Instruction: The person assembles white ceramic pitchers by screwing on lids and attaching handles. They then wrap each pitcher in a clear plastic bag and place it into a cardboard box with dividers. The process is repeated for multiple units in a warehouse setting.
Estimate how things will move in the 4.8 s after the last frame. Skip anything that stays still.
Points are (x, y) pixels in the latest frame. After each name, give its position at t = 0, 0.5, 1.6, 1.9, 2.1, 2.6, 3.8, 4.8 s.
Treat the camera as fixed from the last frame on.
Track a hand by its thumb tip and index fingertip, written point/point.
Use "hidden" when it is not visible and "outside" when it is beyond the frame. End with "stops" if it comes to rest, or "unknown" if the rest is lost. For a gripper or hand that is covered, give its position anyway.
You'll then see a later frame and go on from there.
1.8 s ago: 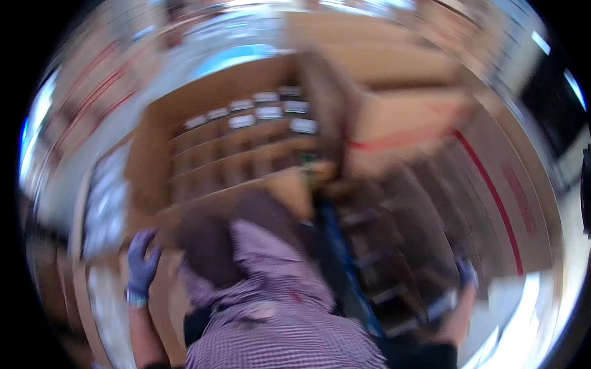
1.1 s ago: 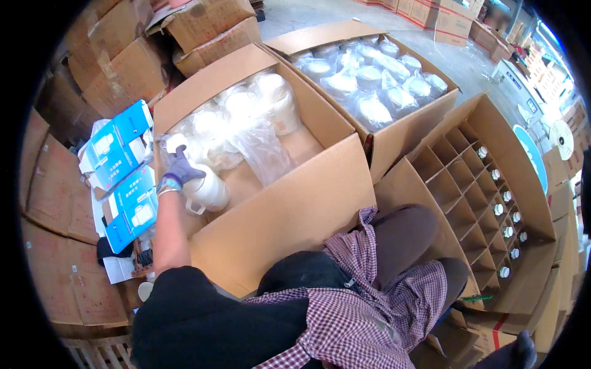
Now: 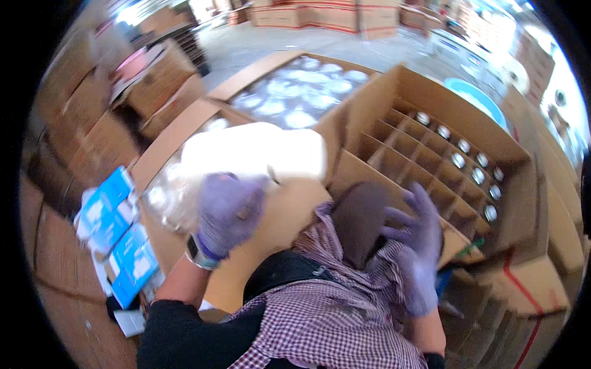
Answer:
white pitcher body: (235, 153) (387, 235) (392, 216) (442, 233) (480, 253) (487, 277) (401, 250) (431, 249)
white cup-shaped lid: (303, 154) (408, 276) (466, 195) stops
white round base with black plug: (187, 159) (322, 205) (332, 182) (389, 183) (421, 161) (425, 175) stops
glass liner with white stopper: (489, 214) (489, 214) (489, 214) (489, 214) (489, 214) (489, 214) (345, 242) (407, 258)
left hand: (261, 197)/(266, 181) (326, 192)/(338, 205) (336, 176)/(350, 176) (388, 179)/(391, 171) (424, 172)/(422, 155) (494, 213)/(498, 201) (339, 272)/(360, 216) (387, 243)/(404, 214)
right hand: (396, 240)/(418, 192) (400, 296)/(439, 265) (411, 247)/(439, 218) (425, 290)/(444, 268) (451, 307)/(482, 296) (460, 326)/(481, 323) (454, 252)/(455, 233) (407, 282)/(455, 219)

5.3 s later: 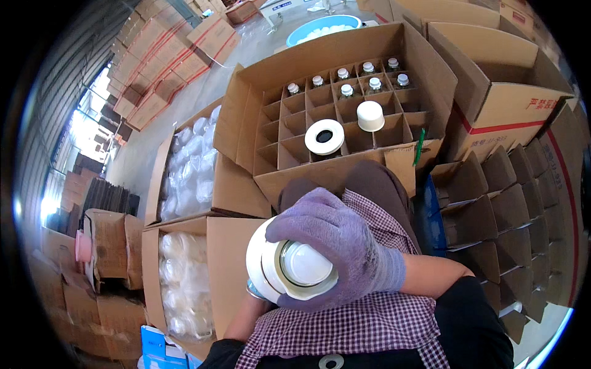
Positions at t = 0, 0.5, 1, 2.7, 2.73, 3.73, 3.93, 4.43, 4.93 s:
white pitcher body: (277, 261) (269, 185) (258, 199) (325, 216) (325, 216) (325, 216) (325, 216) (325, 216) (321, 208)
white cup-shaped lid: (370, 116) (370, 116) (328, 138) (336, 254) (336, 254) (336, 254) (336, 254) (336, 254) hidden
white round base with black plug: (324, 137) (324, 137) (324, 137) (296, 147) (293, 142) (305, 131) (295, 148) (304, 137) (329, 170)
glass liner with white stopper: (305, 263) (309, 159) (295, 169) (302, 187) (302, 187) hidden hidden hidden hidden
left hand: (293, 251)/(286, 216) (255, 218)/(268, 202) (240, 222)/(250, 207) (267, 155)/(282, 144) (265, 154)/(279, 143) (306, 175)/(286, 132) (286, 160)/(295, 133) (312, 155)/(281, 126) (319, 194)/(326, 168)
right hand: (283, 301)/(274, 239) (293, 170)/(301, 139) (338, 161)/(327, 125) (289, 122)/(282, 98) (291, 135)/(279, 109) (295, 161)/(289, 130) (292, 170)/(285, 128) (296, 146)/(292, 123) (351, 159)/(341, 151)

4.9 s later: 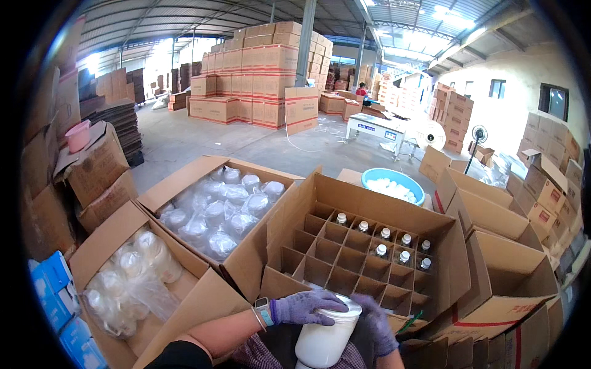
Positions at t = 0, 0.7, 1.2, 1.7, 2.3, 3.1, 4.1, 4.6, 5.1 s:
white round base with black plug: (338, 306) (330, 316) (331, 299) (338, 314) (335, 306) (343, 261) (334, 263) (354, 259) (337, 300)
left hand: (329, 323)/(343, 307) (327, 329)/(335, 318) (320, 289)/(326, 291) (336, 323)/(338, 312) (322, 295)/(335, 298) (321, 252)/(339, 258) (328, 275)/(335, 270) (350, 295)/(367, 272) (320, 303)/(329, 299)
right hand: (364, 310)/(357, 299) (352, 314)/(338, 319) (354, 309)/(349, 297) (358, 321)/(351, 315) (356, 312)/(349, 304) (339, 283)/(356, 255) (330, 278)/(347, 248) (351, 267)/(344, 246) (351, 311)/(340, 302)

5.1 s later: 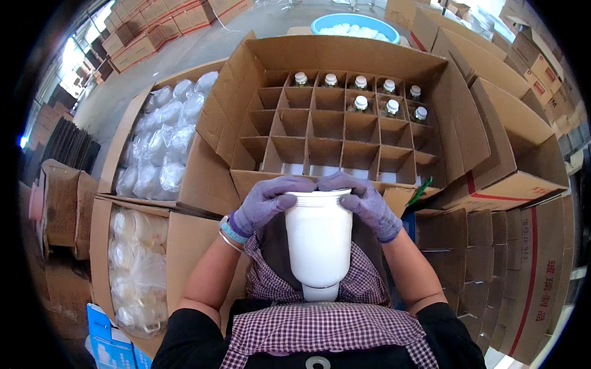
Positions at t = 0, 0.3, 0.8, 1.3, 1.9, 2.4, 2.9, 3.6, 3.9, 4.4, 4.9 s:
white pitcher body: (319, 240) (317, 243) (316, 245) (305, 302) (314, 304) (344, 279) (317, 293) (314, 264) (337, 299) (331, 308) (326, 236)
white round base with black plug: (318, 193) (318, 194) (313, 199) (305, 319) (306, 318) (365, 270) (348, 298) (323, 233) (346, 296) (363, 314) (322, 200)
green-handled tool: (419, 191) (419, 191) (419, 191) (419, 191) (419, 191) (419, 191) (419, 191) (438, 182) (421, 322) (390, 330) (432, 148)
left hand: (298, 202)/(311, 190) (287, 197)/(309, 202) (294, 210)/(297, 188) (331, 246)/(343, 222) (306, 289)/(320, 253) (332, 272)/(328, 235) (306, 291)/(308, 254) (282, 268)/(288, 243) (303, 283)/(321, 254) (321, 292)/(341, 259) (323, 249)/(304, 220)
right hand: (341, 203)/(325, 190) (344, 202)/(326, 200) (348, 196)/(327, 194) (331, 334)/(287, 322) (328, 310)/(296, 279) (344, 278)/(330, 241) (335, 316)/(310, 263) (426, 182)/(425, 178) (402, 314)/(394, 307) (389, 312)/(381, 308) (427, 154)/(430, 143)

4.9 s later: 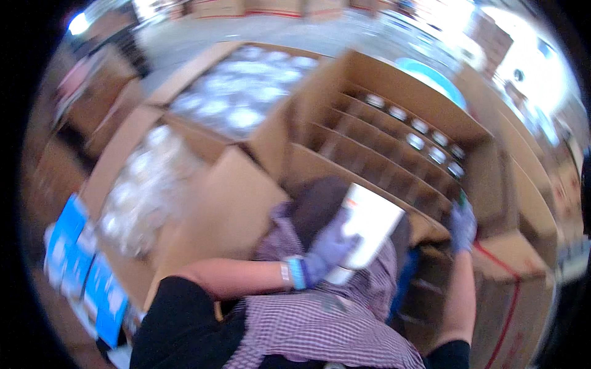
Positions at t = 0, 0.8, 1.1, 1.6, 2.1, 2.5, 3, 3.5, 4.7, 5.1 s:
white pitcher body: (368, 227) (363, 226) (363, 226) (363, 226) (363, 226) (363, 226) (363, 226) (354, 232) (462, 365) hidden
white cup-shaped lid: (339, 274) (341, 273) (341, 273) (341, 273) (341, 273) (341, 273) (341, 273) (340, 278) outside hidden
white round base with black plug: (379, 196) (378, 193) (378, 193) (378, 193) (378, 193) (378, 193) (378, 193) (368, 199) (472, 348) hidden
green-handled tool: (462, 198) (452, 221) (448, 230) stops
clear plastic bag: (170, 147) (170, 147) (176, 143) (200, 47) (418, 78) (414, 130) (379, 166) (377, 199) (459, 362) hidden
left hand: (360, 237)/(349, 209) (151, 158)/(132, 161) (171, 135)/(157, 135) (155, 65)/(160, 42) (371, 3)/(408, 15) (404, 155)/(397, 124) (340, 159)/(340, 169) (334, 258)/(321, 221) (384, 236)/(405, 226) (255, 171)/(257, 151)
right hand: (455, 203)/(460, 196) (381, 241)/(383, 208) (384, 255)/(388, 221) (385, 258)/(403, 221) (418, 117)/(432, 107) (436, 133)/(427, 126) (390, 205)/(391, 199) (368, 264)/(369, 257) outside (460, 329)/(463, 332)

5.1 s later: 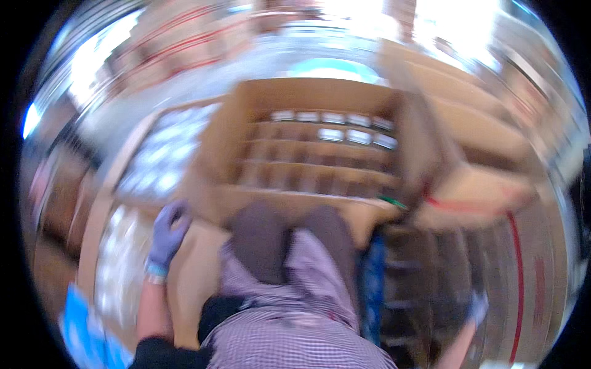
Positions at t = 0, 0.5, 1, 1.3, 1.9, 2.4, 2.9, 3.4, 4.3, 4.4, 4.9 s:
white pitcher body: hidden (150, 216) (115, 196) (174, 198) (227, 200) (236, 240) (248, 241) (243, 235) (403, 198) (417, 218) (413, 224)
white cup-shaped lid: hidden (136, 205) (108, 187) (211, 247) (275, 204) (297, 196) (358, 168) stops
white round base with black plug: hidden hidden hidden (135, 166) (196, 191) (203, 234) (206, 234) (198, 224) (309, 167) (314, 174) (314, 174)
glass liner with white stopper: (331, 136) (331, 136) (331, 136) (331, 136) (331, 136) (331, 136) (331, 136) (331, 136) (331, 136) (331, 136) (350, 134)
left hand: (192, 210)/(190, 194) (136, 208)/(123, 203) (122, 190)/(97, 183) (181, 262)/(127, 221) (249, 242)/(233, 216) (196, 220)/(217, 224) (199, 231)/(214, 229) (196, 220)/(206, 218) (316, 189)/(320, 168) (335, 171)/(331, 155) (355, 138)/(350, 123)
right hand: (472, 297)/(478, 298) (434, 235)/(446, 226) (366, 207)/(367, 184) (240, 269)/(273, 193) (272, 231)/(294, 206) (295, 217)/(312, 176) (303, 224)/(302, 212) (295, 266)/(295, 217) (417, 240)/(443, 223) (428, 251)/(456, 239) (427, 255)/(454, 242)

